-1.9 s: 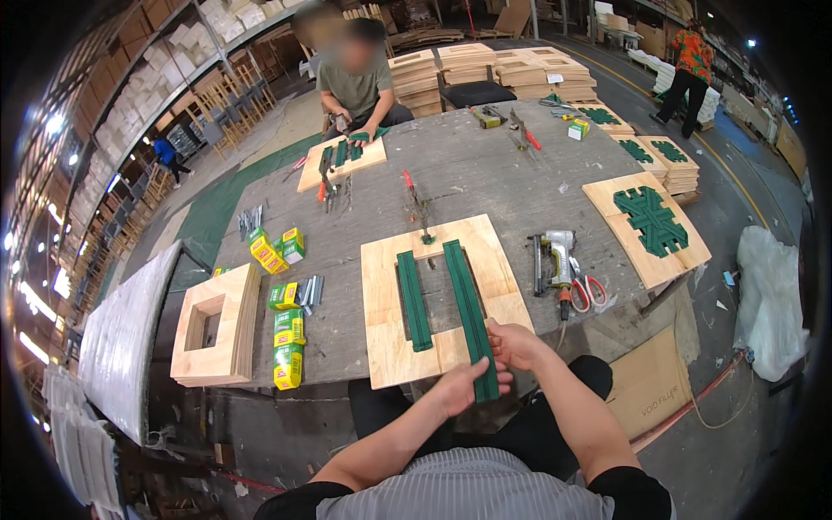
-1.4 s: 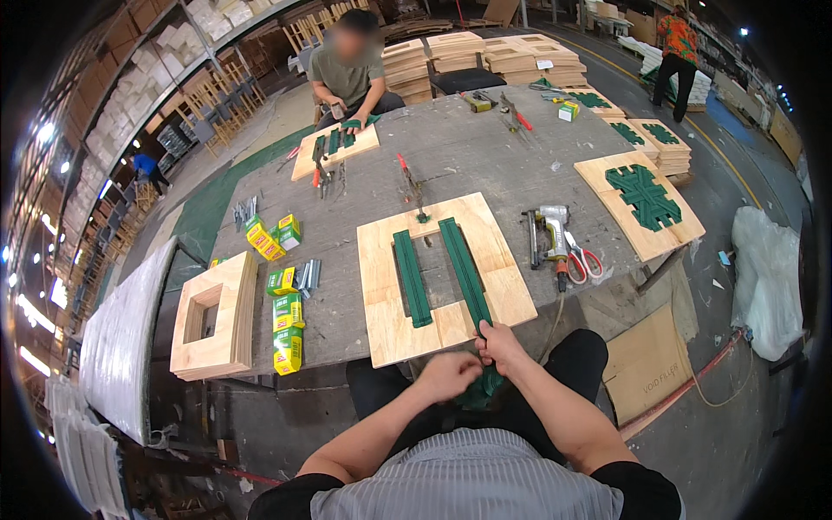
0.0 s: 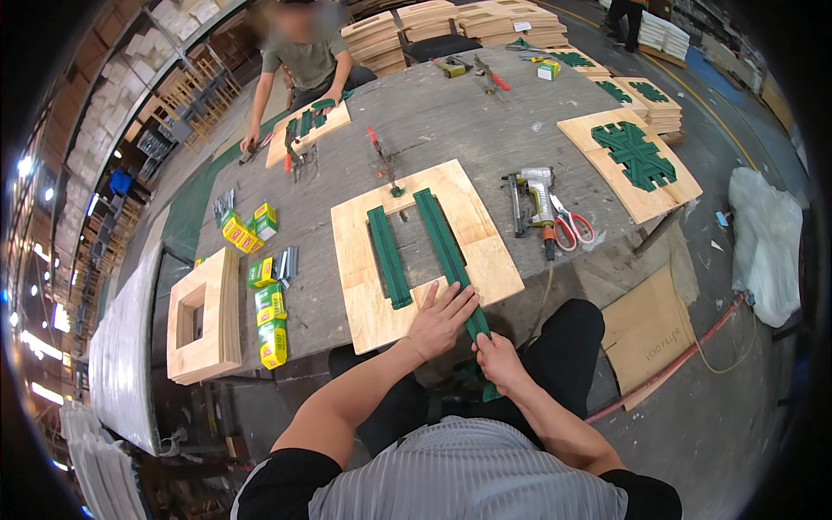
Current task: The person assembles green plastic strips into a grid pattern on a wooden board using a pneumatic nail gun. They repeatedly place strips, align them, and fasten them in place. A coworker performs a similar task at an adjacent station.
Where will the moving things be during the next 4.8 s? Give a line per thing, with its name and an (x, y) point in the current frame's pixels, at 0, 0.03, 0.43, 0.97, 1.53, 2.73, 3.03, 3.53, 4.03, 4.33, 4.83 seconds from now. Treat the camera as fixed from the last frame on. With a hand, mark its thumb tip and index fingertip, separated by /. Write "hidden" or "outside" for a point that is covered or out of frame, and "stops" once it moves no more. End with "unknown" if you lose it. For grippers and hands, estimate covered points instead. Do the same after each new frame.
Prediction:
pneumatic nail gun: (537, 199) (537, 199) (537, 199) (537, 199) (537, 199) (542, 199) (546, 193) (501, 280) (488, 295) (482, 298) (477, 301)
green webbing strip: (445, 247) (446, 248) (445, 242) (445, 241) (445, 243) (455, 245) (457, 244) (462, 243) (462, 241) stops
left hand: (461, 321)/(478, 294) (460, 322)/(478, 295) (454, 322)/(478, 293) (455, 321)/(478, 295) (459, 323)/(477, 297) (491, 319)/(484, 298) stops
right hand: (479, 332)/(474, 347) (479, 333)/(475, 349) (478, 334)/(475, 350) (479, 337)/(476, 352) (481, 338)/(481, 354) (547, 208)/(560, 210) (540, 192)/(555, 188) (493, 271)/(501, 271) (476, 298)/(483, 297) (467, 299)/(473, 300) (466, 304)/(472, 301)

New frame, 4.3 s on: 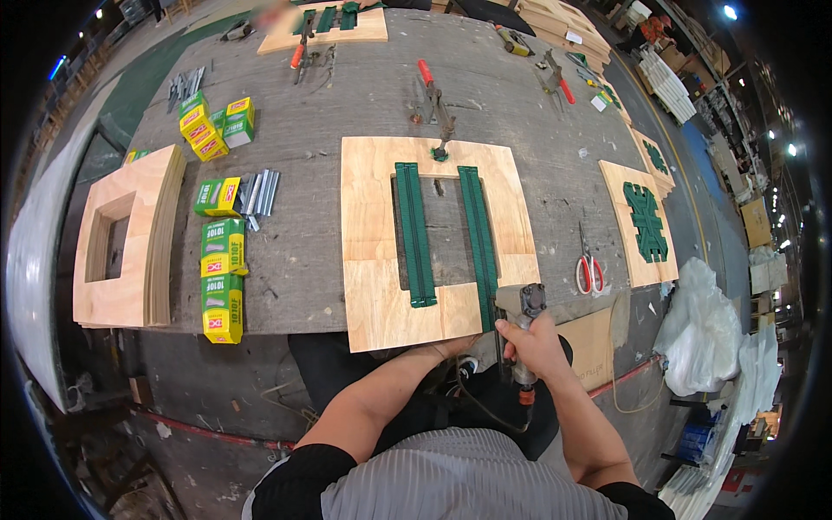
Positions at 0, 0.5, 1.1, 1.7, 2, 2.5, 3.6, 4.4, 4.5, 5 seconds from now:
pneumatic nail gun: (524, 331) (512, 329) (546, 338) (522, 324) (516, 324) (507, 325) (558, 252) (582, 260) stops
red and white scissors: (588, 265) (588, 265) (588, 265) (588, 265) (588, 265) (588, 265) (588, 265) (555, 301) (547, 298) (536, 297)
green webbing strip: (478, 237) (479, 233) (484, 236) (476, 226) (476, 224) (474, 220) (478, 229) (491, 230) (493, 231) (502, 235)
left hand: (491, 327)/(484, 307) (490, 328)/(482, 310) (486, 272)/(491, 281) (483, 242)/(492, 253) (482, 241)/(493, 253) (482, 241)/(492, 253) (468, 245)/(468, 256) (479, 242)/(478, 256) (483, 245)/(482, 258) (483, 258)/(480, 272)
right hand: (499, 323)/(503, 324) (494, 326)/(497, 322) (532, 328)/(531, 324) (500, 316)/(505, 314) (496, 319)/(501, 315) (488, 324)/(494, 318) (578, 251)/(582, 246) (550, 316)/(557, 291) (541, 312)/(545, 287) (527, 305)/(523, 283)

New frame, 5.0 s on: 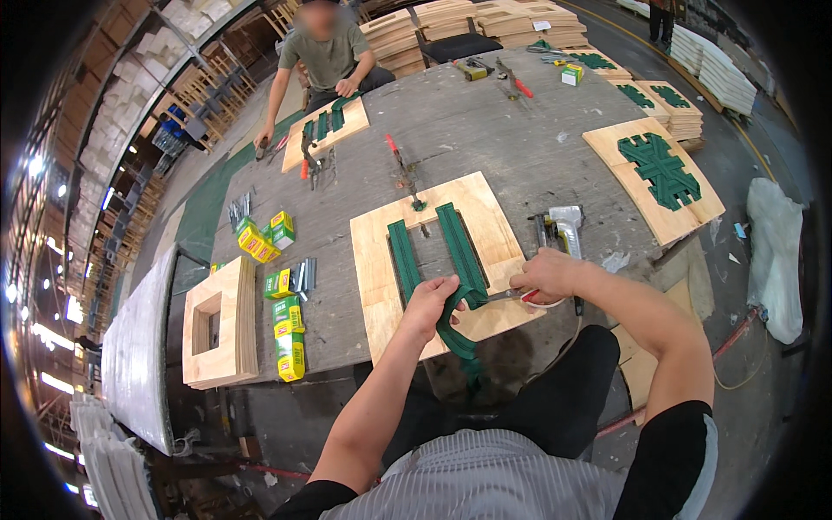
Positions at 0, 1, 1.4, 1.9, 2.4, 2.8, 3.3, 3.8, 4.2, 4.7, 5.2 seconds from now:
red and white scissors: (523, 294) (616, 240) (608, 244) stops
long green webbing strip: hidden (430, 314) (465, 289) (510, 285) (476, 310) (499, 316) (436, 334) (457, 351) (449, 357) (447, 354) (449, 346)
left hand: (457, 275)/(462, 288) (415, 291)/(424, 284) (457, 301)/(461, 277) (498, 373)/(484, 354) (445, 359)/(462, 347) (499, 411)/(509, 398) (419, 326)/(435, 318) (449, 351)/(454, 351) (441, 347)/(444, 349) (446, 348)/(442, 342) (442, 340)/(440, 334)
right hand: (530, 305)/(522, 285) (613, 245)/(621, 228) (467, 338)/(466, 320) (494, 303)/(489, 296) (571, 292)/(549, 304) (498, 285)/(485, 289) (479, 382)/(477, 377) (463, 345)/(466, 347) (458, 351)/(456, 342) (460, 346)/(458, 339) (456, 336)/(457, 330)

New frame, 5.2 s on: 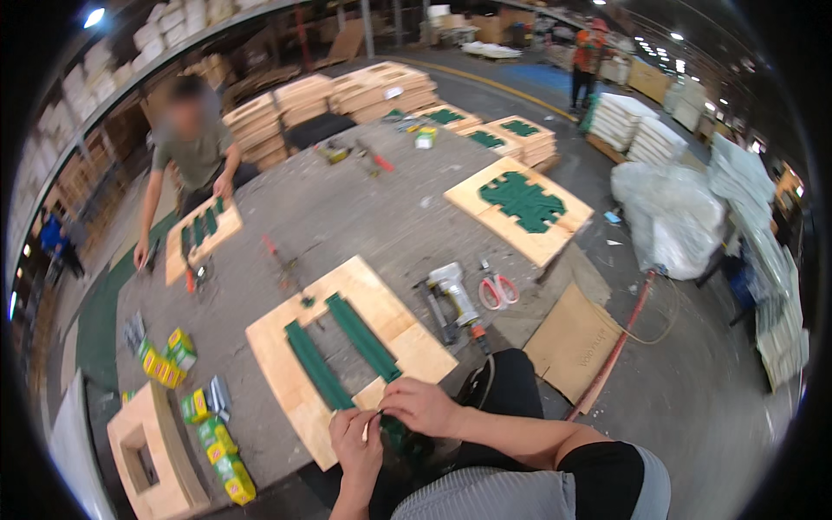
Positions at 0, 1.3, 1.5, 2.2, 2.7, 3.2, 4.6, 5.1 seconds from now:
pneumatic nail gun: (454, 296) (454, 296) (454, 296) (460, 298) (426, 289) (336, 311) (322, 323) (327, 325)
long green webbing strip: (386, 424) (360, 364) (363, 364) (358, 365) (356, 366) (361, 365) (362, 365) (367, 367)
left hand: (377, 420)/(373, 416) (331, 335)/(317, 317) (334, 330)/(320, 313) (331, 330)/(317, 312) (331, 331)/(314, 313) (336, 331)/(318, 312) (331, 337)/(326, 329) (331, 336)/(329, 332)
right hand: (389, 413)/(388, 407) (323, 305)/(326, 303) (325, 305)/(328, 301) (459, 296)/(474, 288) (422, 276)/(430, 275) (323, 305)/(329, 300) (316, 316)/(320, 314) (319, 320)/(324, 317)

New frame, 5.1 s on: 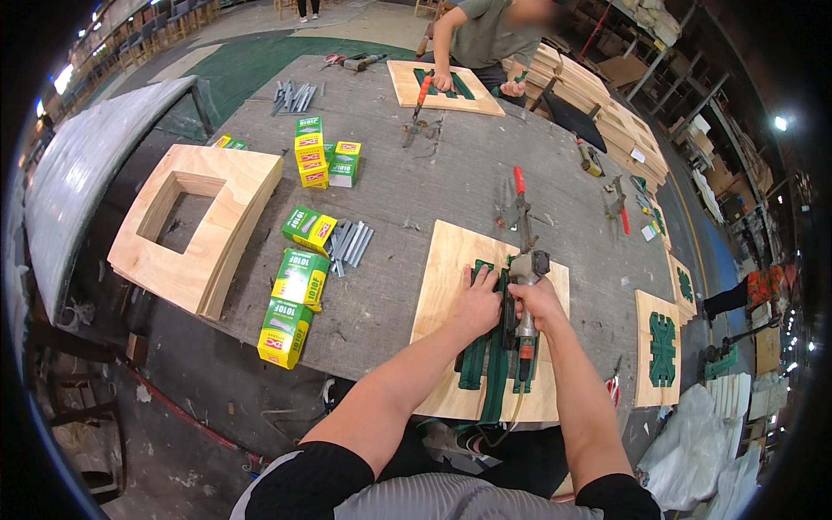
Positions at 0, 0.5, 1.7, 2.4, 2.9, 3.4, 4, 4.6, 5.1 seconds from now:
pneumatic nail gun: (524, 302) (533, 303) (577, 345) stops
long green webbing strip: (498, 354) (498, 346) (490, 352) (502, 342) (500, 348) (500, 347) (500, 348) (496, 339) (485, 336)
left hand: (498, 303)/(497, 297) (497, 304)/(497, 296) (480, 432)/(478, 436) (464, 421)/(486, 396) (463, 417)/(500, 395) (460, 410)/(495, 398) (459, 410)/(497, 404) (455, 421)/(493, 413) (476, 419)/(466, 410)
right hand: (509, 285)/(514, 286) (517, 285)/(522, 286) (550, 369)/(539, 369) (486, 393)/(475, 399) (476, 408)/(466, 417) (476, 420)/(465, 429) (476, 424)/(466, 434) (467, 422)/(459, 429) (461, 417)/(456, 416)

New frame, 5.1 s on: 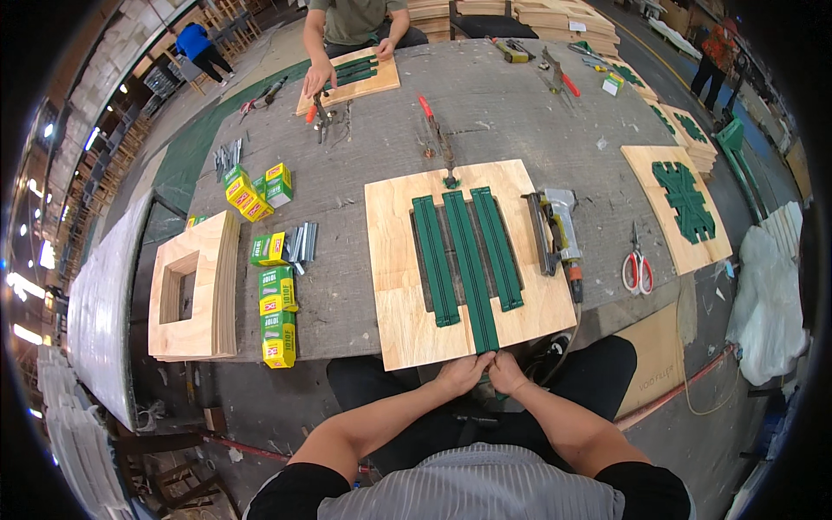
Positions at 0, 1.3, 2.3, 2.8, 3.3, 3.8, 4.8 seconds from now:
pneumatic nail gun: (558, 230) (563, 225) (498, 343) (493, 348) (485, 350) (535, 354) (504, 343)
left hand: (492, 354)/(484, 348) (490, 349)/(489, 335) (491, 342)/(489, 325) (491, 344)/(488, 331) (489, 345)/(481, 327) (502, 356)/(503, 354) (472, 267)/(481, 279)
right hand: (483, 357)/(481, 357) (561, 226)/(570, 209) (495, 335)/(498, 334) (490, 340)/(493, 338) (476, 343)/(482, 342) (534, 336)/(536, 332) (492, 335)/(499, 333)

